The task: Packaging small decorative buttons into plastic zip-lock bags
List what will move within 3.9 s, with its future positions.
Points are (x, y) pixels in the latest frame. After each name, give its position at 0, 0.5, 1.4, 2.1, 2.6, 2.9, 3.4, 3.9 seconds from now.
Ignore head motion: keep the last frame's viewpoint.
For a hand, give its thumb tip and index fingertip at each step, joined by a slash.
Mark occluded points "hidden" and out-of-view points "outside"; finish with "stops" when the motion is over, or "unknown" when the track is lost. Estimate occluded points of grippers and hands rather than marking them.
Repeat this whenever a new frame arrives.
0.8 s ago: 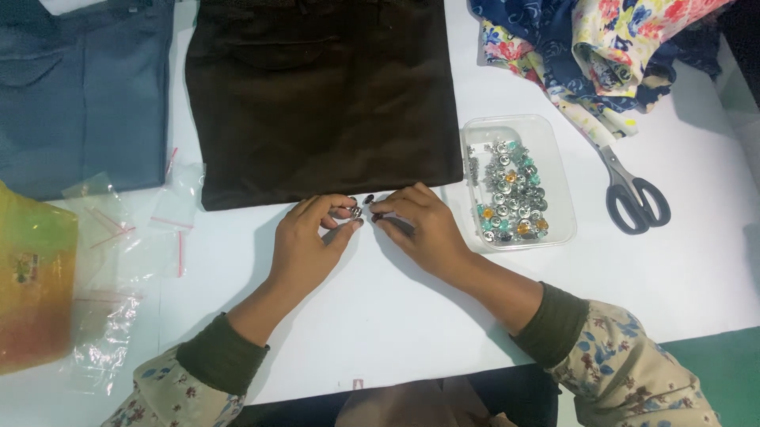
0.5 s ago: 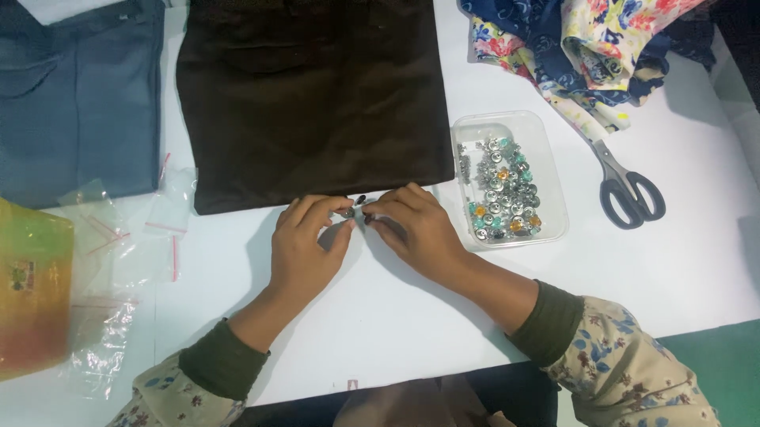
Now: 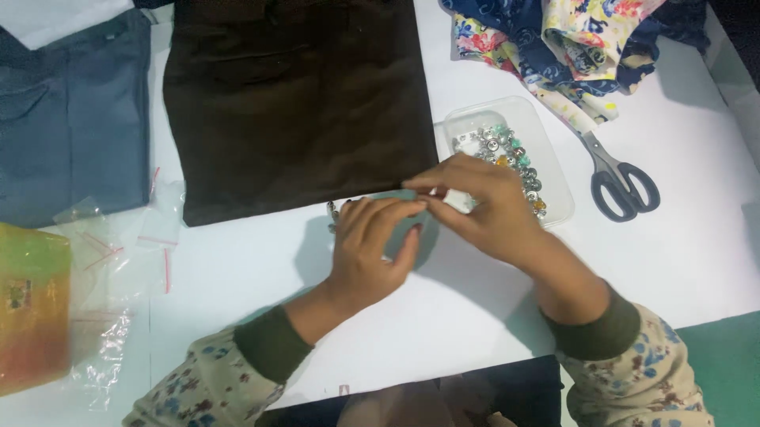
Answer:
small silver button piece: hidden hidden hidden hidden hidden hidden (508, 142) (427, 196)
left hand: (419, 225)/(426, 206) (497, 174)/(503, 165) (480, 178)/(485, 175) (485, 173)/(481, 169) (482, 164)/(483, 170) (481, 175)/(492, 162) (495, 154)/(498, 150) (418, 197)/(417, 192)
right hand: (417, 197)/(409, 186) (532, 171)/(519, 156) (517, 177)/(503, 167) (534, 147)/(519, 131) (529, 149)/(515, 133) (528, 149)/(514, 136) (520, 146)/(511, 134) (437, 197)/(430, 190)

